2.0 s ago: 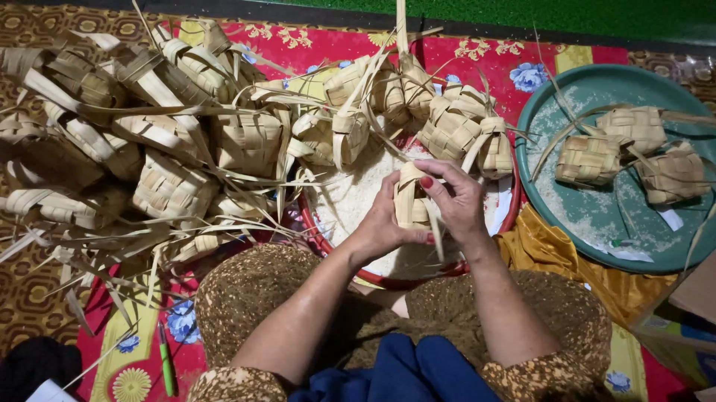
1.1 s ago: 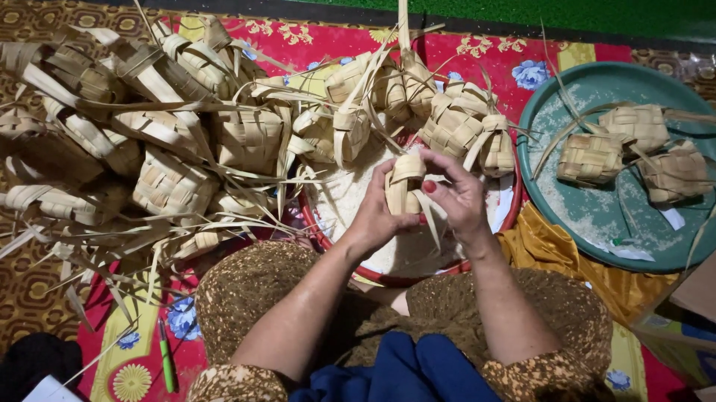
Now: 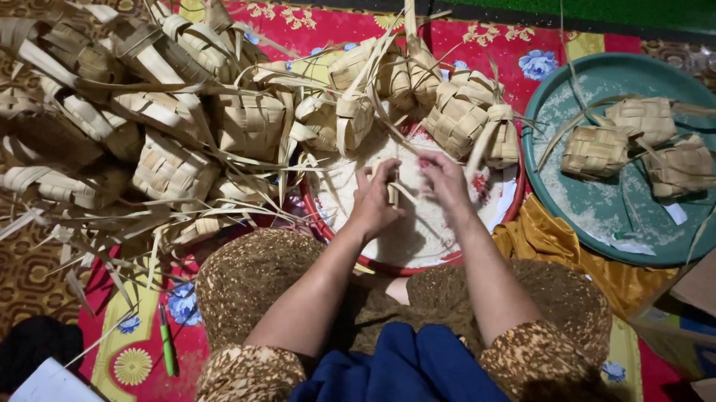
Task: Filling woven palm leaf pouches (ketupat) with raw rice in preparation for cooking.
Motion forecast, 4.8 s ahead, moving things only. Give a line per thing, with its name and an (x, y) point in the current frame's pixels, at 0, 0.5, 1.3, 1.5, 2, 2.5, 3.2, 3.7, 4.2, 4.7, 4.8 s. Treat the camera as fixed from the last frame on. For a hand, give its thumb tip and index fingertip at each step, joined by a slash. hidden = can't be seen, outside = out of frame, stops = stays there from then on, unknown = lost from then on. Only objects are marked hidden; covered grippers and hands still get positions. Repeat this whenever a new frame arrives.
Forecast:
woven palm leaf pouch: (389, 188) (375, 165) (410, 197) (399, 191) (396, 187) (406, 194) (402, 190) (410, 196) (388, 175) (409, 191) (409, 192)
left hand: (405, 218)/(398, 166) (386, 206)/(384, 152) (433, 218)/(409, 165) (417, 202)/(400, 164) (413, 209)/(396, 158) (419, 223)/(408, 167) (412, 218)/(402, 167) (416, 225)/(413, 170) (397, 202)/(388, 150) (418, 220)/(409, 167) (412, 220)/(408, 166)
right hand: (423, 171)/(417, 155) (403, 209)/(402, 196) (422, 178)/(409, 165) (436, 178)/(426, 163) (403, 199)/(399, 209) (424, 182)/(415, 171) (407, 228)/(397, 214) (428, 185)/(420, 174) (393, 259)/(406, 204) (429, 190)/(427, 174) (431, 186)/(426, 171)

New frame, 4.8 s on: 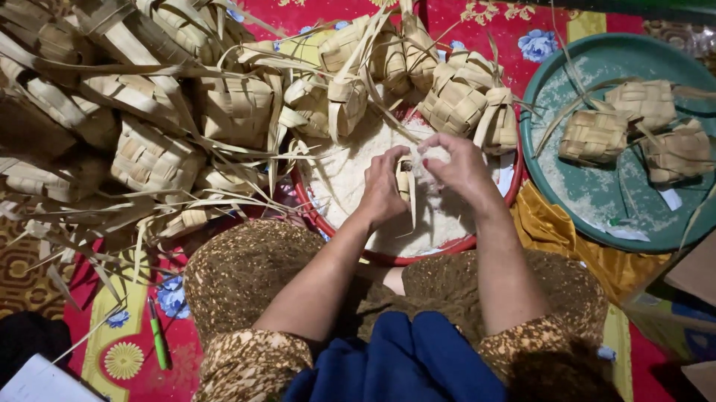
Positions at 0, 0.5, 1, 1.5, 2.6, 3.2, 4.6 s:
woven palm leaf pouch: (404, 180) (404, 179) (368, 146) (405, 179) (386, 159) (402, 176) (396, 172)
left hand: (407, 209)/(402, 153) (416, 208)/(403, 153) (379, 174)/(363, 113) (411, 212)/(406, 155) (400, 185)/(383, 134) (411, 205)/(403, 148) (414, 181)/(399, 152)
right hand: (426, 174)/(422, 158) (432, 168)/(419, 154) (357, 213)/(366, 187) (421, 181)/(424, 157) (394, 174)/(394, 182) (426, 163)/(413, 150) (423, 203)/(412, 192)

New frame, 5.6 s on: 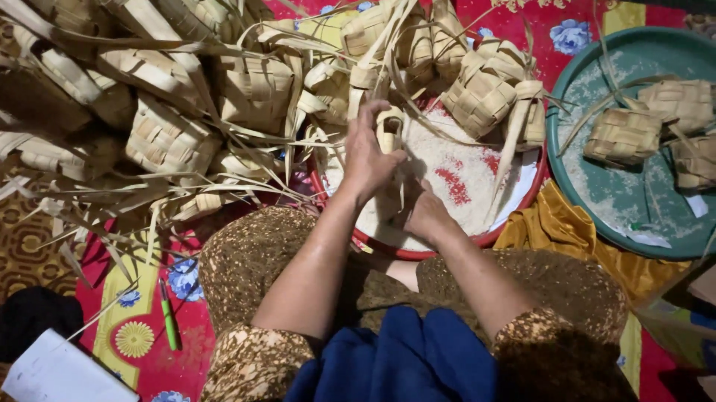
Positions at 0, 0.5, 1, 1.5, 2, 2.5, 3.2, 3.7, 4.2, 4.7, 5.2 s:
woven palm leaf pouch: (389, 134) (422, 171) (413, 162) (412, 155) (419, 171) (408, 153) (423, 169) (422, 173) (403, 155) (421, 169) (422, 171)
left hand: (403, 156)/(388, 104) (430, 195)/(423, 148) (421, 186)/(412, 141) (422, 181)/(411, 128) (430, 193)/(424, 148) (418, 174)/(412, 129) (424, 193)/(429, 150) (432, 198)/(428, 150) (418, 171)/(407, 133) (426, 192)/(427, 149) (432, 197)/(426, 151)
right hand: (385, 224)/(401, 187) (445, 172)/(444, 151) (440, 218)/(447, 186) (430, 188)/(430, 174) (442, 170)/(436, 154) (423, 208)/(432, 160) (451, 187)/(444, 177) (444, 161)/(435, 146) (398, 250)/(421, 210) (450, 177)/(445, 161) (446, 161)/(434, 145)

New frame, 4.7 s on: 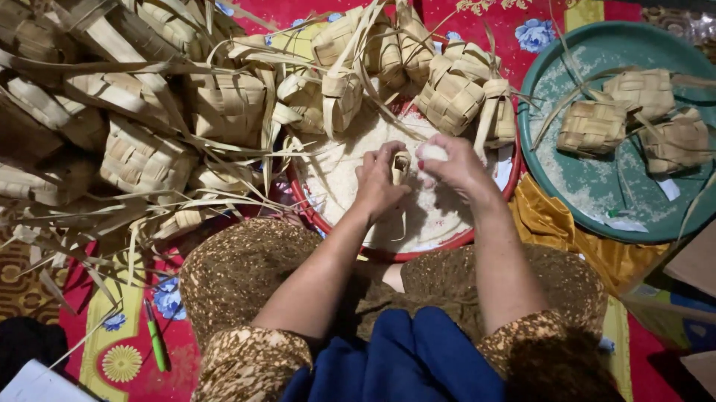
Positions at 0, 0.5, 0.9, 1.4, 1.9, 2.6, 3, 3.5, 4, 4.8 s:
woven palm leaf pouch: (399, 170) (400, 171) (383, 158) (384, 155) (401, 172) (394, 167) (366, 142) (346, 112) (359, 139) (386, 181)
left hand: (406, 192)/(404, 150) (412, 196)/(403, 151) (388, 180)/(380, 138) (393, 170)/(384, 127) (409, 197)/(403, 151) (401, 192)/(393, 145) (372, 167)/(360, 113) (347, 144)/(339, 77) (366, 151)/(356, 113) (402, 199)/(389, 157)
right hand: (426, 176)/(420, 160) (420, 160)/(408, 146) (401, 216)/(397, 188) (387, 208)/(383, 206) (415, 166)/(406, 151) (430, 172)/(421, 158) (401, 168)/(413, 135) (355, 164)/(349, 151) (393, 208)/(396, 203) (436, 150)/(432, 146)

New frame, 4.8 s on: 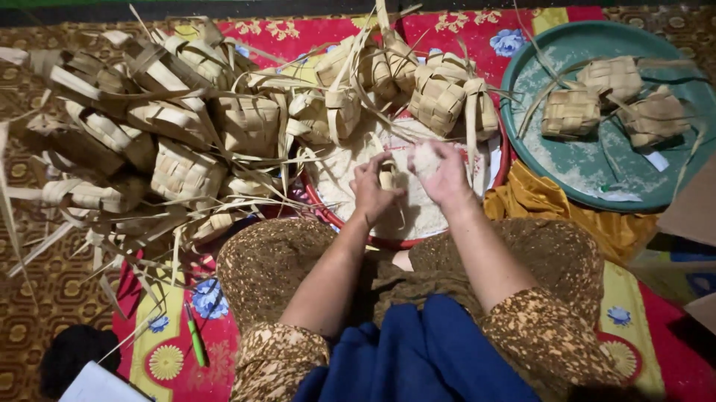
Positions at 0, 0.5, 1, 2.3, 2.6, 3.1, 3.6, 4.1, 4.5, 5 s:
right hand: (428, 143)/(423, 141) (426, 107)/(405, 119) (410, 217)/(427, 176) (420, 145)/(418, 137) (399, 179)/(393, 173) (436, 108)/(413, 117) (409, 131)/(404, 131) (404, 213)/(400, 201) (427, 117)/(411, 121) (412, 156)/(415, 142)

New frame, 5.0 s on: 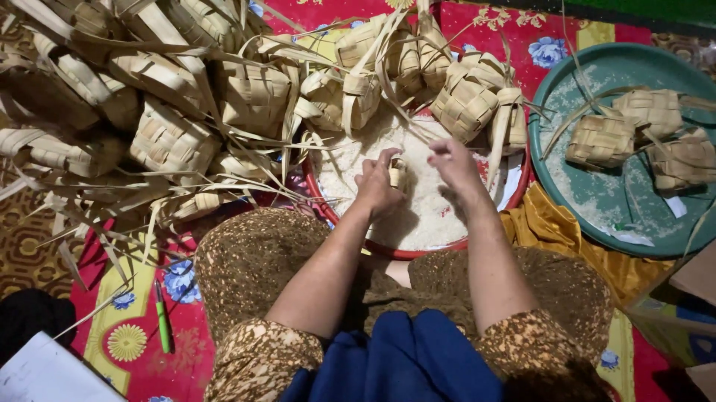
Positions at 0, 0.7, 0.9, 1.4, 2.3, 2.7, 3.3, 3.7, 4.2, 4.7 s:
woven palm leaf pouch: (396, 175) (389, 165) (408, 178) (405, 184) (398, 169) (406, 179) (409, 182) (416, 181) (420, 186) (412, 174)
left hand: (404, 202)/(401, 155) (398, 172)/(392, 143) (418, 197)/(411, 164) (408, 208)/(406, 160) (403, 183)/(400, 151) (410, 204)/(409, 153) (418, 204)/(410, 154) (417, 205)/(418, 151) (422, 214)/(425, 162) (416, 203)/(405, 147)
right hand: (425, 162)/(430, 148) (405, 212)/(399, 194) (437, 158)/(439, 150) (457, 120)/(431, 125) (421, 190)/(424, 175) (464, 115)/(446, 113) (414, 178)/(413, 172) (418, 180)/(407, 154) (433, 175)/(425, 150) (431, 176)/(426, 168)

